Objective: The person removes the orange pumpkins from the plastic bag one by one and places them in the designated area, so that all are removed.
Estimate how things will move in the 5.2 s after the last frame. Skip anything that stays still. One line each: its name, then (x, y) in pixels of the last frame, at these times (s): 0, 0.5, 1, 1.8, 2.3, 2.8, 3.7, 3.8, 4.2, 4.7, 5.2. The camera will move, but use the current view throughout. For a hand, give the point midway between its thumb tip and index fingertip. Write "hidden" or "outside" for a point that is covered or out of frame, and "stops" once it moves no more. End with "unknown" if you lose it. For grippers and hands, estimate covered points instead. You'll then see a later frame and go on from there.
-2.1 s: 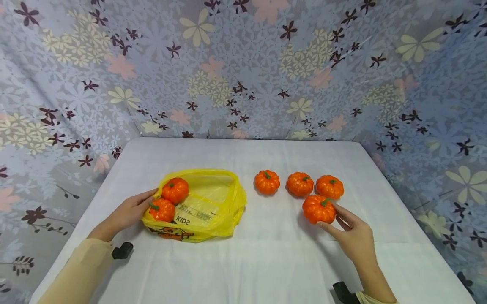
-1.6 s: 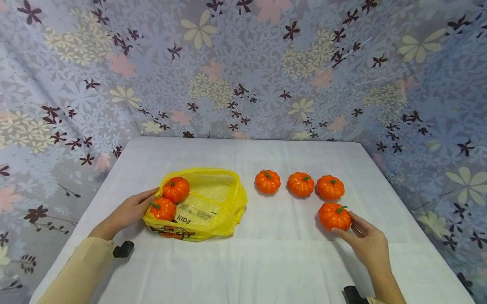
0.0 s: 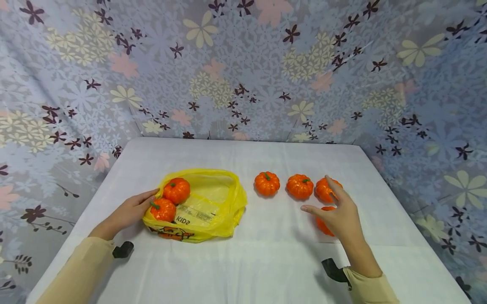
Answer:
small orange pumpkin: (163, 210) (163, 210) (163, 210) (163, 210) (163, 210) (163, 210) (163, 211) (163, 211) (164, 211) (165, 211) (170, 203)
right hand: (319, 190) (281, 193) (247, 194) (218, 199) (200, 201) (183, 204) (175, 212) (174, 213) (174, 214) (177, 213) (185, 204)

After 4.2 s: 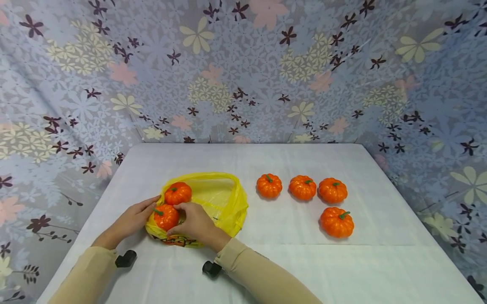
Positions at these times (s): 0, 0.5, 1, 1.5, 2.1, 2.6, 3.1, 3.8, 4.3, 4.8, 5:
small orange pumpkin: (167, 217) (168, 217) (173, 209) (190, 199) (216, 194) (243, 195) (275, 203) (299, 215) (298, 217) (302, 218) (302, 218)
right hand: (177, 219) (180, 219) (188, 209) (203, 201) (230, 197) (255, 199) (287, 208) (310, 218) (309, 221) stops

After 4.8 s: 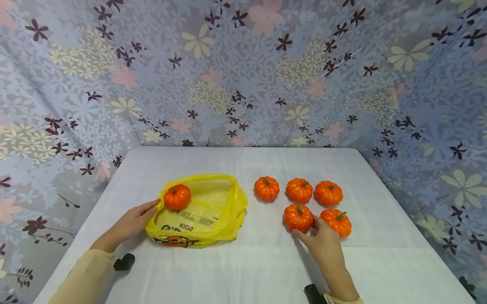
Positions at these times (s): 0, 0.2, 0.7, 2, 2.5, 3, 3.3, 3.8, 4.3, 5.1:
right hand: (307, 224) (308, 224) (314, 207) (251, 197) (233, 200) (220, 200) (207, 197) (196, 197) (188, 197) (185, 196)

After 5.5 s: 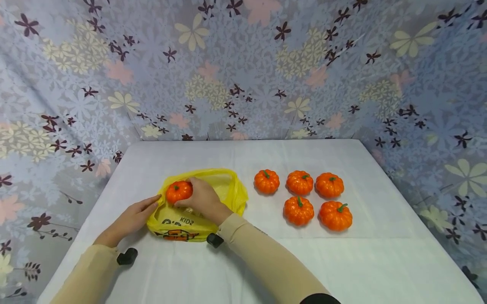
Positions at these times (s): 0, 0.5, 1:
small orange pumpkin: (180, 193) (200, 187) (246, 190)
right hand: (188, 191) (207, 187) (253, 190)

